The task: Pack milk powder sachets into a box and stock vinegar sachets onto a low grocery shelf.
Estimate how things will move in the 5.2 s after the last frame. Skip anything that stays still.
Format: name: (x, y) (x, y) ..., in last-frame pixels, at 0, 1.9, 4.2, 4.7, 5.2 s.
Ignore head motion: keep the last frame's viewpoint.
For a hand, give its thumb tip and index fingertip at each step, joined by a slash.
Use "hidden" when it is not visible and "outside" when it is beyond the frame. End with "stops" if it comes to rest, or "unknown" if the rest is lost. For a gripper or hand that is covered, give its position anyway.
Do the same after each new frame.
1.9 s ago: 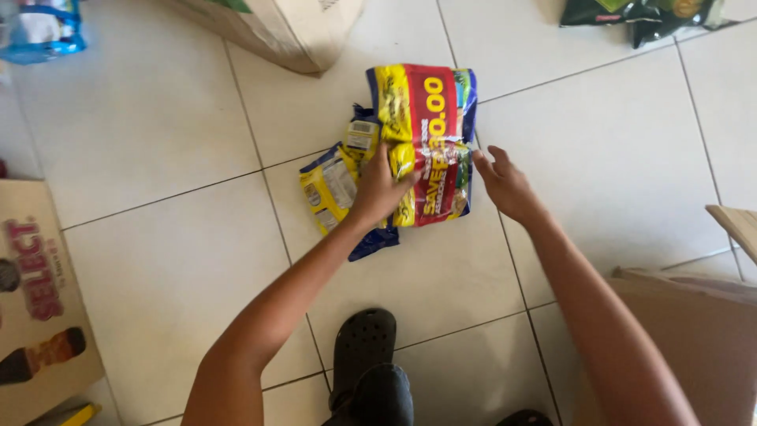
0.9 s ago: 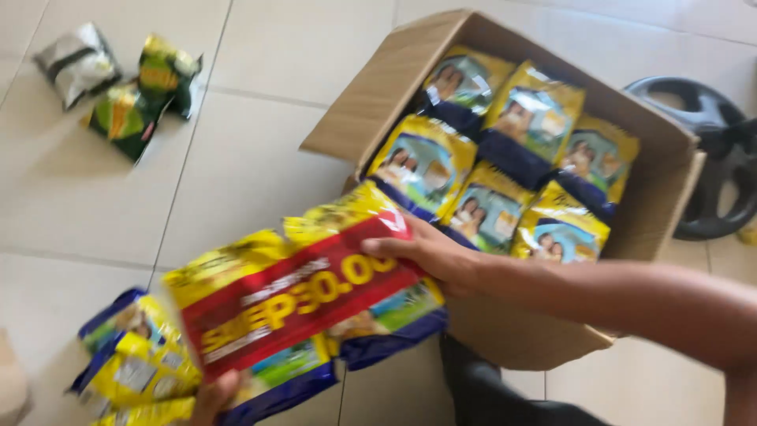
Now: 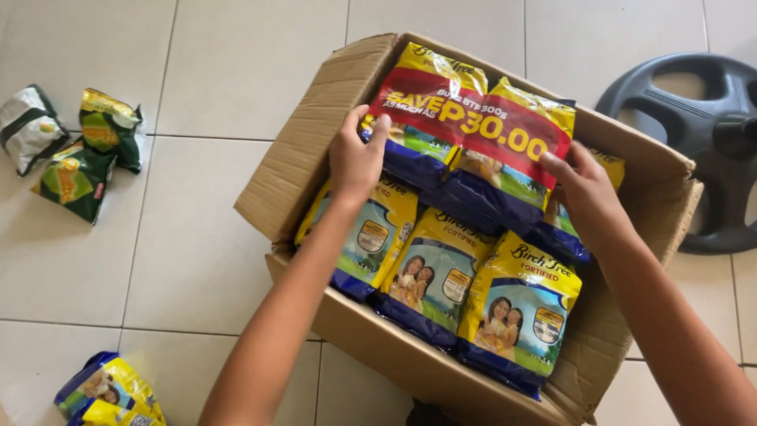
milk powder twin pack with red promo band: (467, 130) hidden (473, 149) stops
yellow Birch Tree milk powder sachet: hidden outside (428, 266) (668, 216) (611, 209)
yellow Birch Tree milk powder sachet: (124, 414) (124, 414) (206, 385) (250, 336) (278, 322)
left hand: (384, 117)/(365, 106) outside outside (232, 360)/(233, 329) (270, 334)/(270, 306)

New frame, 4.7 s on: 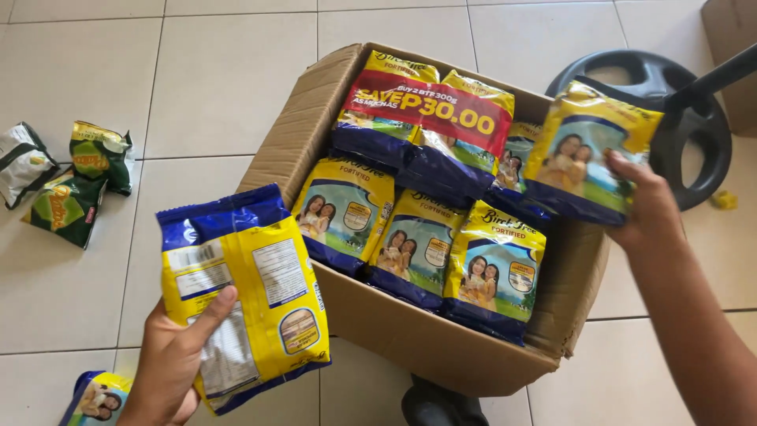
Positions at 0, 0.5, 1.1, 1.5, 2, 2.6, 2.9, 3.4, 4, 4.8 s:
yellow Birch Tree milk powder sachet: (589, 154) (544, 153) (534, 165) (537, 168) (533, 162) stops
yellow Birch Tree milk powder sachet: (242, 298) (272, 274) (347, 195) (347, 148) (367, 226) (345, 181) (340, 194) stops
yellow Birch Tree milk powder sachet: (101, 400) (101, 400) (101, 400) (101, 400) (101, 400) (101, 400) (101, 400) (101, 400) (112, 406) (254, 406)
left hand: (229, 294)/(227, 274) (261, 270)/(260, 252) (338, 183)/(348, 170) (330, 178)/(333, 144) (335, 220)/(345, 214) (352, 207)/(324, 172) (377, 241)/(326, 170) (382, 243)/(337, 185) (146, 392)/(162, 352) (266, 395)/(255, 384)
right hand: (615, 154)/(607, 146) (516, 146)/(525, 107) (507, 151)/(516, 114) (507, 150)/(516, 113) (396, 182)/(365, 205) (387, 202)/(389, 185) (340, 196)/(326, 160) (319, 197)/(303, 166) (349, 308)/(324, 270) (350, 307)/(332, 269)

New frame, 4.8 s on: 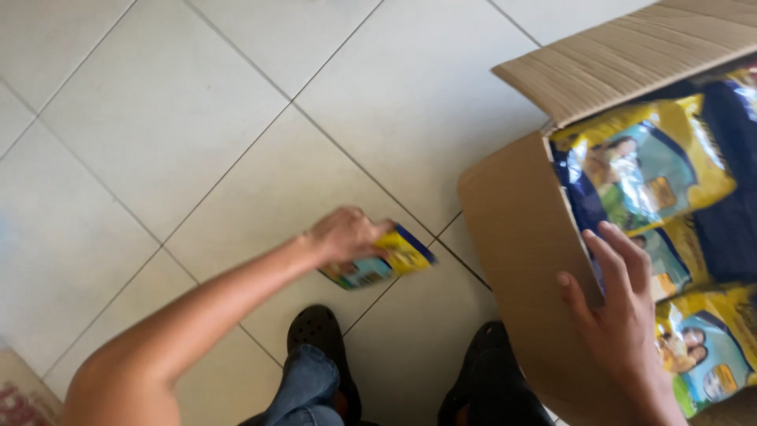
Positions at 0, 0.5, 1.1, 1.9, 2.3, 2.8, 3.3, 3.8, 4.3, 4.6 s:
yellow Birch Tree milk powder sachet: (376, 258) (598, 302) (713, 289) (673, 294) (662, 281) stops
cardboard box of milk powder sachets: (639, 219) (639, 219) (639, 219) (639, 219) (639, 219) (727, 258) (735, 252) (744, 254) (702, 240) (725, 217)
left hand: (391, 259)/(383, 241) (618, 293)/(594, 245) (706, 286)/(689, 212) (674, 330)/(696, 243) (683, 308)/(699, 235) (543, 266)/(551, 246) (521, 263)/(518, 241) (561, 266)/(509, 242) (559, 223)/(539, 223) (575, 226)/(555, 224)
right hand: (564, 277)/(590, 235) (600, 306)/(614, 274) (745, 312)/(724, 296) (725, 255)/(755, 221) outside (756, 389)/outside (749, 383)/outside (756, 383)/outside (686, 388)/(720, 382) (701, 391)/(722, 389)

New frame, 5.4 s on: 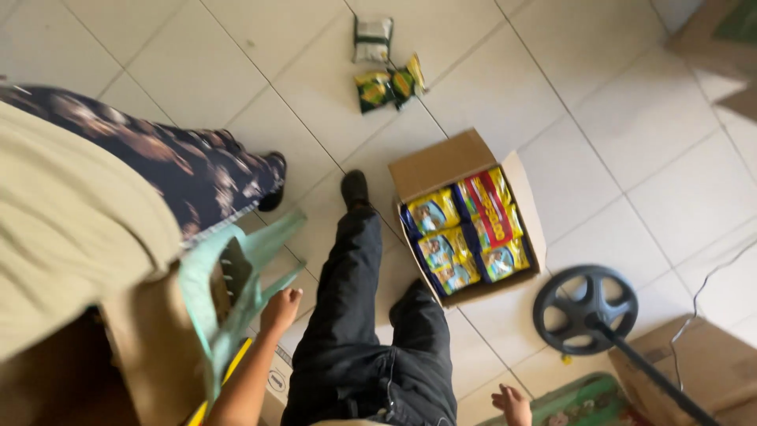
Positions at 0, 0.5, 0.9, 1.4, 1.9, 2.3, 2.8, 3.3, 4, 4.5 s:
left hand: (301, 290)/(294, 299) (276, 56)/(286, 76) (190, 59)/(203, 87) (145, 35)/(162, 41) outside outside outside outside outside outside
right hand: (504, 383)/(499, 383) (472, 274)/(466, 278) (486, 172)/(477, 165) outside outside outside outside outside outside outside

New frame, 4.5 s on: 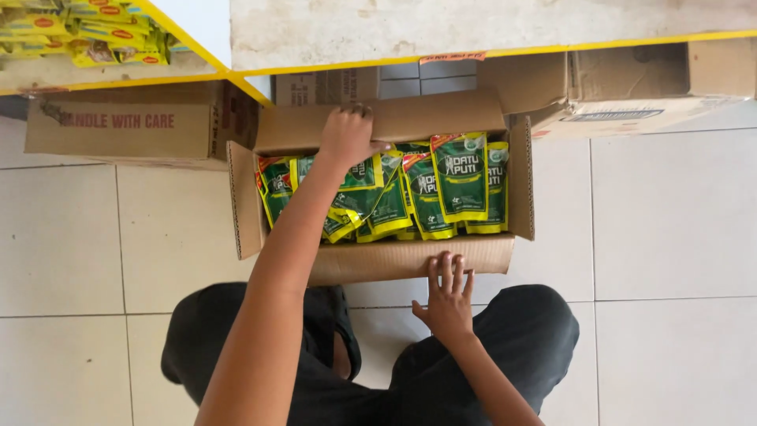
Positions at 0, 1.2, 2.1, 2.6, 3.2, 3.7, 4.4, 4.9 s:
cardboard box of green vinegar sachets: (384, 192) (383, 193) (497, 224) (486, 219) (492, 240) stops
green Datu Puti vinegar sachet: (339, 173) (339, 173) (339, 173) (339, 173) (451, 197) (404, 177) (368, 144) outside
left hand: (390, 151)/(365, 110) (254, 191)/(260, 209) (373, 197)/(345, 222) (351, 198)/(327, 192) (391, 211)/(389, 195) (397, 198)/(408, 166) (351, 153)/(363, 132) (257, 155)/(251, 134)
right hand: (414, 303)/(436, 258) (493, 178)/(501, 192) (606, 239)/(613, 259) (601, 237)/(613, 231) (483, 207)/(505, 202) (407, 175)/(416, 163) (385, 139)/(387, 132) outside

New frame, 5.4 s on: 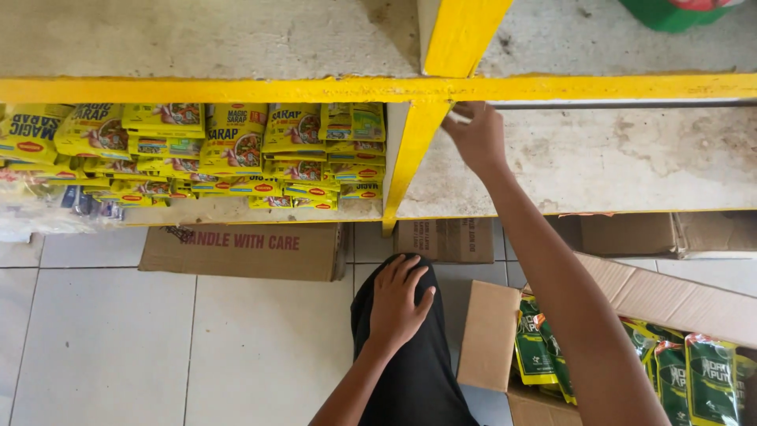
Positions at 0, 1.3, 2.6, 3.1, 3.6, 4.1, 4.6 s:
green Datu Puti vinegar sachet: (457, 116) (425, 117) (425, 117) (425, 117) (425, 117) (434, 133) (431, 136)
green Datu Puti vinegar sachet: hidden (630, 366) (682, 378) (562, 255) (467, 133) (462, 130) (460, 133)
left hand: (432, 289)/(422, 268) (520, 323)/(510, 320) (712, 345)/(712, 347) (545, 233)/(544, 226) (449, 139)/(403, 119) (443, 142)/(408, 120) (442, 143)/(405, 124)
right hand: (441, 111)/(450, 97) (672, 355)/(665, 350) (636, 411)/(652, 374) (567, 262)/(571, 253) (490, 128)/(493, 113) (463, 139)/(468, 124) (463, 139)/(471, 126)

